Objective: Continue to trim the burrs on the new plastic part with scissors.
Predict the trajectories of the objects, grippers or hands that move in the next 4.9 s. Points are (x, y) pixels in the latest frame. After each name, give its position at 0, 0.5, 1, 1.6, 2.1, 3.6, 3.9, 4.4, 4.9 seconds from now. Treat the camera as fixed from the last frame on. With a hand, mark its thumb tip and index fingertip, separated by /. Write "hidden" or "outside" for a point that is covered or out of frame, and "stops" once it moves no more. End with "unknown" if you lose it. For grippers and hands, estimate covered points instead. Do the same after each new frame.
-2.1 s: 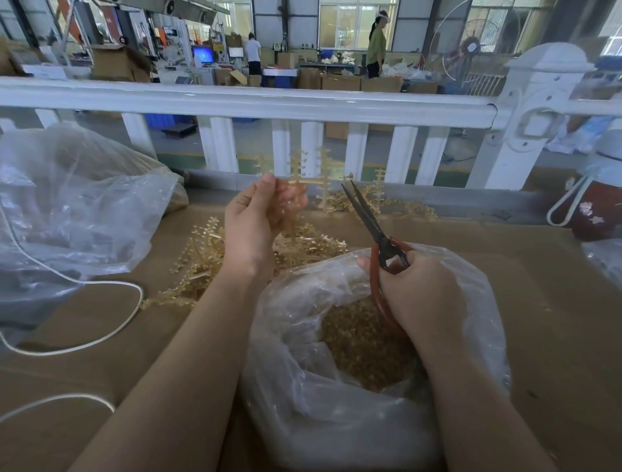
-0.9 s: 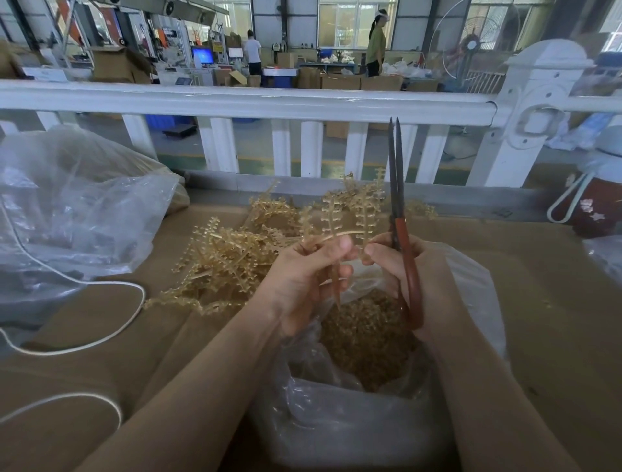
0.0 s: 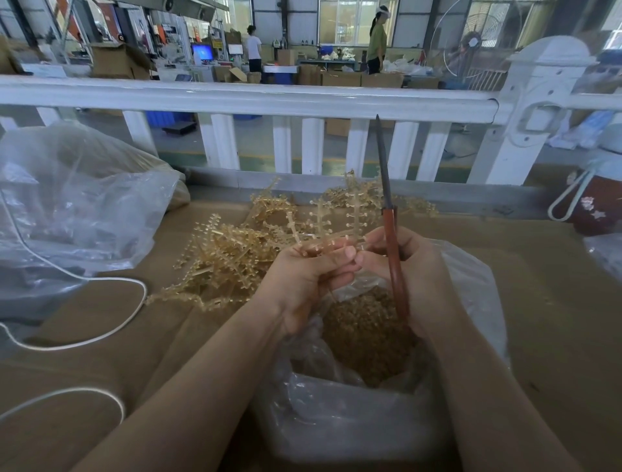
red-handled scissors: (390, 216) (389, 215) (385, 219) (386, 217) (367, 246) (362, 252) stops
translucent amber branched plastic part: (328, 234) (328, 237) (326, 244) (325, 241) (297, 234) (289, 230) stops
left hand: (356, 255)/(359, 249) (366, 247)/(361, 242) (354, 263)/(357, 270) (359, 263)/(359, 256) (323, 232)/(326, 233) (323, 230)/(323, 228) (315, 225)/(322, 230) (324, 229)/(333, 228) (326, 228)/(329, 232)
right hand: (349, 258)/(363, 243) (350, 253)/(366, 240) (359, 260)/(358, 246) (353, 257)/(361, 244) (336, 270)/(361, 257) (339, 269)/(369, 267) (336, 274)/(366, 268) (338, 273)/(362, 261) (338, 273)/(363, 267)

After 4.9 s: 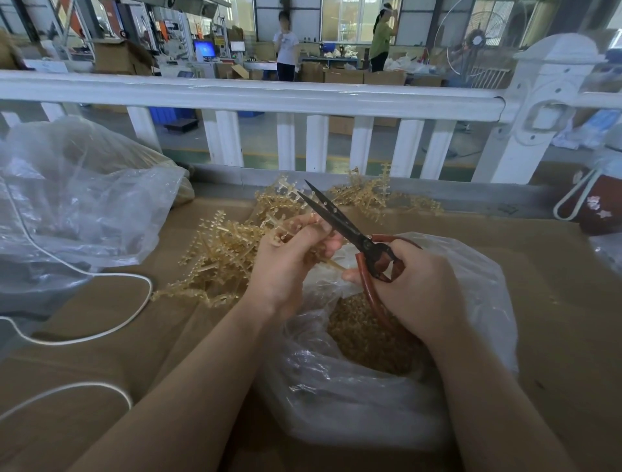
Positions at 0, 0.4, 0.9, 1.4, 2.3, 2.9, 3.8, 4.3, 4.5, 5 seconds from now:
red-handled scissors: (370, 250) (380, 240) (379, 234) (373, 239) (371, 252) (369, 251) (369, 250) (374, 246) (373, 248) (371, 252)
translucent amber branched plastic part: (298, 228) (307, 231) (328, 238) (331, 239) (308, 242) (309, 240) (312, 243) (318, 244) (309, 246) (316, 258)
left hand: (333, 226)/(337, 229) (334, 230)/(333, 238) (357, 249)/(360, 253) (348, 244)/(351, 247) (323, 240)/(328, 230) (330, 236)/(327, 239) (338, 238)/(334, 241) (342, 234)/(343, 227) (301, 206)/(321, 210) (324, 231)/(327, 232)
right hand: (345, 270)/(369, 265) (359, 255)/(368, 260) (353, 251)/(360, 256) (356, 254)/(362, 259) (344, 273)/(370, 255) (348, 266)/(375, 266) (344, 266)/(370, 262) (349, 264)/(376, 261) (350, 266)/(373, 259) (348, 268)/(371, 263)

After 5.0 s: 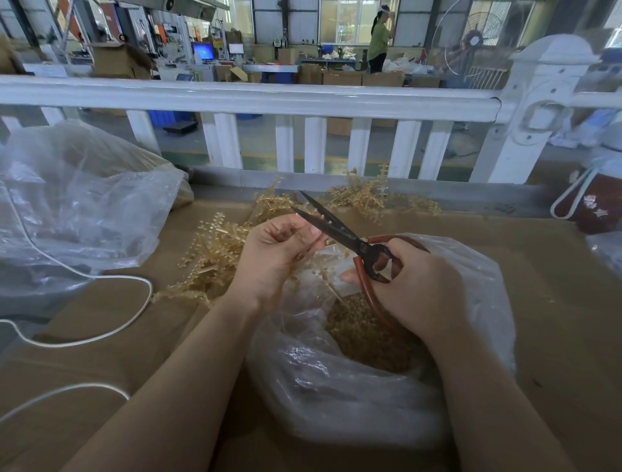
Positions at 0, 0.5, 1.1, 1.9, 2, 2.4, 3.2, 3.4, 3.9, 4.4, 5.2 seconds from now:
right hand: (345, 268)/(368, 264) (345, 266)/(367, 264) (340, 269)/(367, 259) (344, 269)/(363, 257) (343, 268)/(364, 259) (341, 270)/(364, 260) (339, 273)/(362, 259) (337, 271)/(364, 265) (336, 273)/(356, 256) (336, 271)/(359, 262) (345, 263)/(351, 257)

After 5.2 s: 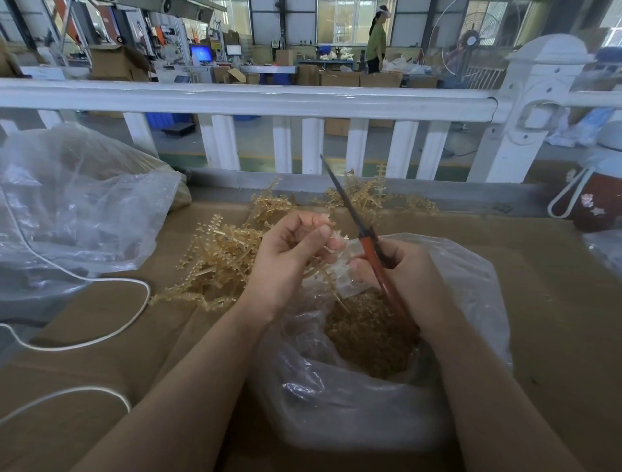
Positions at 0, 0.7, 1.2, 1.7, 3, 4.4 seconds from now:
red-handled scissors: (369, 243) (406, 220) (396, 219) (370, 233) (362, 250) (377, 236)
translucent amber branched plastic part: (323, 261) (349, 244) (329, 229) (330, 231) (307, 216) (309, 215)
left hand: (327, 230)/(328, 226) (359, 273)/(353, 264) (342, 243)/(342, 250) (346, 247)/(344, 256) (321, 231)/(309, 239) (327, 239)/(324, 235)
right hand: (346, 263)/(352, 257) (374, 238)/(372, 250) (373, 231)/(370, 248) (344, 250)/(355, 250) (337, 269)/(363, 261) (349, 249)/(357, 264)

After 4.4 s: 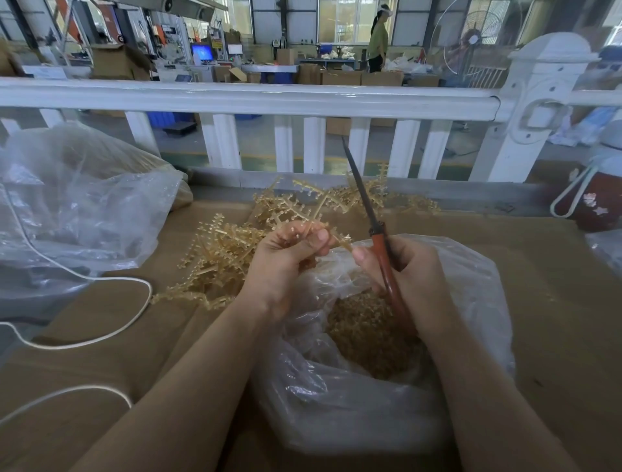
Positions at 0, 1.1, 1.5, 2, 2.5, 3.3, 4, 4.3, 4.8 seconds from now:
red-handled scissors: (379, 236) (366, 246) (364, 248) (366, 246) (365, 247) (372, 243) (365, 248) stops
translucent amber branched plastic part: (311, 214) (310, 218) (310, 218) (311, 215) (312, 215) (328, 230) (322, 244) stops
left hand: (329, 238)/(326, 234) (325, 229)/(331, 233) (321, 227)/(323, 235) (318, 227)/(324, 221) (318, 225)/(320, 228) (323, 226)/(322, 233) (324, 235)/(327, 236) stops
right hand: (352, 249)/(359, 264) (338, 267)/(372, 261) (340, 266)/(378, 271) (342, 261)/(380, 269) (341, 262)/(381, 272) (345, 258)/(368, 256) (341, 262)/(374, 264) (341, 263)/(377, 268) (339, 262)/(372, 265)

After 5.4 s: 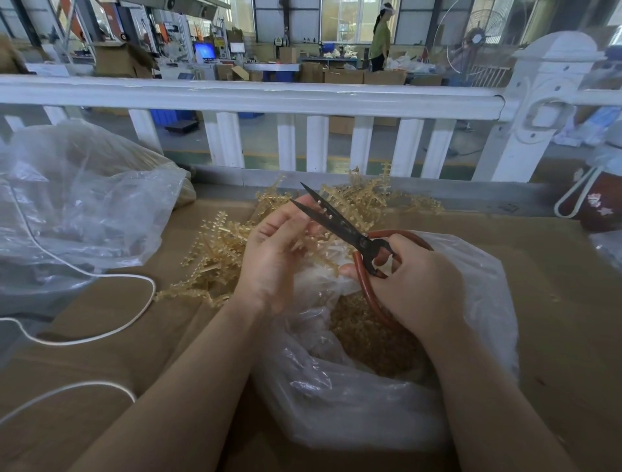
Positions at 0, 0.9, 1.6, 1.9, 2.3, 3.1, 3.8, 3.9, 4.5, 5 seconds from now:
red-handled scissors: (368, 247) (368, 248) (367, 248) (369, 247) (367, 248) (373, 238) (405, 216) (403, 216) (379, 236) (367, 249)
translucent amber branched plastic part: (319, 245) (320, 249) (322, 250) (327, 254) (327, 254) (330, 253) (358, 234) (357, 234) (316, 219) (295, 212)
left hand: (313, 218)/(317, 210) (318, 221)/(328, 225) (317, 222)/(327, 224) (327, 224)/(336, 219) (323, 225)/(333, 220) (337, 224)/(337, 223) (362, 277)/(356, 258) (363, 274)/(357, 255) (325, 229)/(315, 222) (323, 233)/(313, 220)
right hand: (344, 264)/(374, 266) (344, 263)/(374, 266) (343, 264)/(373, 267) (346, 265)/(369, 257) (342, 262)/(369, 263) (352, 252)/(359, 256) (376, 233)/(377, 243) (375, 233)/(376, 242) (349, 252)/(370, 250) (340, 267)/(368, 258)

